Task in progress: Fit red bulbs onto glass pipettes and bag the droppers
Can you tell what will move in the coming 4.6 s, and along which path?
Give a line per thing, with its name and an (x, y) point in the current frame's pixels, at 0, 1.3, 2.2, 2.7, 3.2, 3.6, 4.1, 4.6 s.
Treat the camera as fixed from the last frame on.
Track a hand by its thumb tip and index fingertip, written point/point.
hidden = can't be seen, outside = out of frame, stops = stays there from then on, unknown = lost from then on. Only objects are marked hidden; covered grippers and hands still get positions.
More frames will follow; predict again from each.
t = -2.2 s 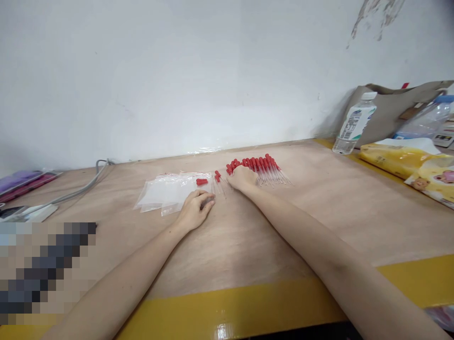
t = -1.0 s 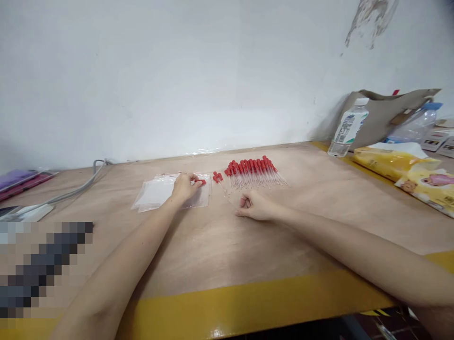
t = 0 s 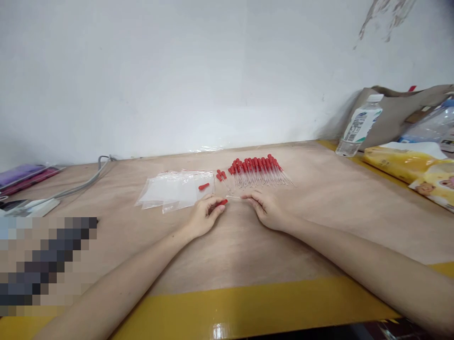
red rubber bulb: (222, 203) (222, 211) (221, 212) (222, 214) (229, 182) (226, 173) stops
clear glass pipette: (237, 198) (238, 208) (238, 210) (238, 212) (239, 192) (230, 184) hidden hidden
left hand: (224, 206)/(227, 205) (229, 213)/(231, 213) (230, 215)/(230, 215) (230, 216)/(232, 215) (214, 194)/(211, 188) (211, 194)/(209, 189) (208, 193)/(211, 188) (208, 195)/(214, 195)
right hand: (250, 200)/(241, 200) (248, 206)/(242, 210) (246, 208)/(242, 211) (241, 208)/(245, 220) (241, 194)/(244, 203) (230, 178)/(233, 180) (213, 187)/(218, 187) (246, 210)/(249, 205)

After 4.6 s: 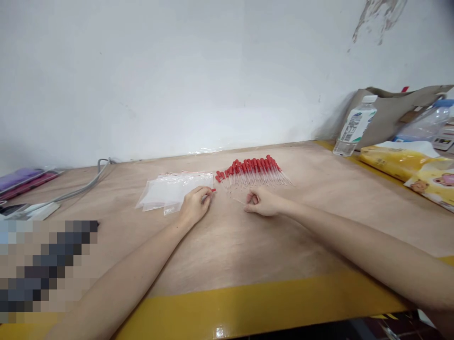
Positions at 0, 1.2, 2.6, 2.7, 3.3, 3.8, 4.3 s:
red rubber bulb: (212, 191) (226, 204) (225, 209) (225, 209) (230, 189) (223, 176) hidden
clear glass pipette: (240, 201) (238, 203) (239, 208) (239, 208) (240, 199) (228, 188) hidden
clear zip bag: (196, 183) (196, 183) (196, 183) (196, 183) (196, 183) (198, 190) (209, 188)
left hand: (208, 196)/(214, 196) (229, 206)/(232, 204) (232, 214)/(233, 210) (232, 214)/(233, 210) (207, 194)/(203, 187) (193, 194)/(184, 191) (206, 199)/(212, 191)
right hand: (246, 211)/(249, 205) (242, 204)/(243, 211) (242, 208)/(241, 211) (241, 208)/(242, 213) (242, 204)/(242, 209) (227, 179)/(232, 183) (233, 185)/(235, 190)

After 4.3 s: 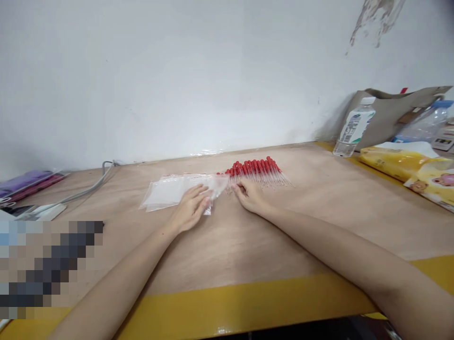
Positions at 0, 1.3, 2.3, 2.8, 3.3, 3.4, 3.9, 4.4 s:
red rubber bulb: hidden (223, 176) (257, 177) (274, 177) (261, 203) (261, 206) (251, 213) (254, 218)
clear glass pipette: hidden (228, 189) (252, 193) (264, 195) (245, 210) (244, 213) (235, 217) (238, 223)
clear zip bag: (211, 189) (233, 222) (236, 219) (236, 219) (239, 216) stops
left hand: (208, 199)/(214, 192) (218, 239)/(230, 216) (217, 236)/(229, 224) (224, 232)/(234, 215) (224, 230)/(232, 211) (225, 231)/(232, 211) (223, 228)/(229, 213) (221, 231)/(230, 219)
right hand: (234, 186)/(236, 191) (257, 224)/(251, 222) (220, 180)/(223, 181) (266, 184)/(273, 170) (263, 205)/(261, 204) (262, 212)/(258, 208) (257, 213)/(255, 213) (260, 218)/(260, 216)

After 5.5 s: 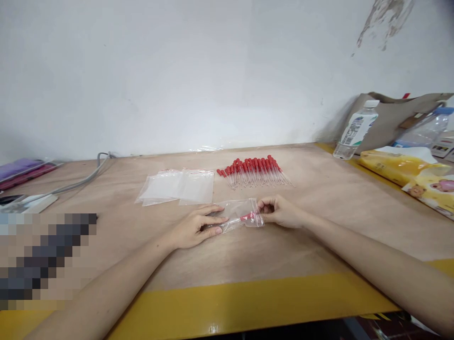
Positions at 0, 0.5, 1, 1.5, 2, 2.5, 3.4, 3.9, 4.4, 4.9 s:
red rubber bulb: (228, 171) (228, 171) (228, 171) (226, 170) (239, 154) (278, 184) (250, 214) stops
clear glass pipette: (232, 182) (232, 182) (232, 182) (236, 177) (240, 172) (266, 196) (233, 218) stops
glass dropper with red bulb: (224, 178) (224, 178) (224, 178) (224, 178) (224, 178) (224, 178) (224, 178) (224, 178) (251, 180) (279, 184)
left hand: (219, 231)/(229, 219) (218, 228)/(228, 218) (217, 230)/(227, 216) (218, 231)/(228, 217) (218, 231)/(228, 217) (217, 231)/(225, 208) (218, 230)/(226, 207) (219, 229)/(228, 215) (219, 230)/(229, 214) (218, 228)/(224, 204)
right hand: (255, 222)/(258, 218) (253, 218)/(254, 216) (258, 192)/(255, 191) (224, 174)/(229, 170) (239, 165)/(240, 172) (267, 189)/(276, 179) (256, 215)/(254, 214) (242, 183)/(242, 184) (219, 177)/(219, 170) (278, 182)/(281, 169)

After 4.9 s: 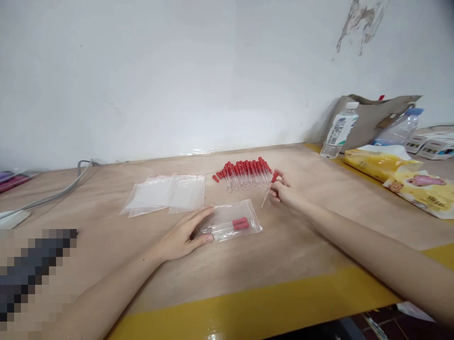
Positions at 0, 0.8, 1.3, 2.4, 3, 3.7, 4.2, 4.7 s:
glass dropper with red bulb: (270, 187) (261, 202) (250, 212) (236, 220) stops
glass dropper with red bulb: hidden hidden hidden (236, 169) (244, 165) (264, 197) (253, 207) (238, 213)
left hand: (211, 236)/(216, 210) (211, 236)/(214, 209) (212, 236)/(215, 210) (213, 237)/(219, 220) (212, 238)/(219, 220) (212, 236)/(216, 213) stops
right hand: (270, 185)/(272, 172) (264, 197)/(265, 194) (257, 211)/(259, 208) (234, 167)/(235, 168) (246, 152)/(246, 152) (271, 185)/(275, 186) (261, 205)/(263, 202) (250, 210)/(247, 214)

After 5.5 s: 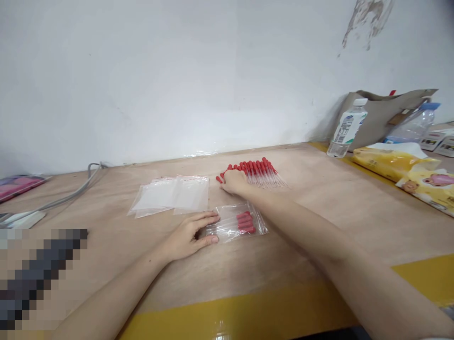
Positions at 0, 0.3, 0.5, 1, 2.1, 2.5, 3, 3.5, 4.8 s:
glass dropper with red bulb: (222, 183) (221, 175) (244, 172) (270, 193) (250, 208) (248, 209) (242, 210) (241, 212) (239, 215)
right hand: (221, 186)/(225, 184) (222, 177)/(224, 180) (243, 174)/(245, 167) (266, 190)/(275, 184) (253, 206)/(253, 208) (252, 206)/(254, 207) (252, 201)/(254, 208) (252, 207)/(256, 211) (252, 211)/(252, 207)

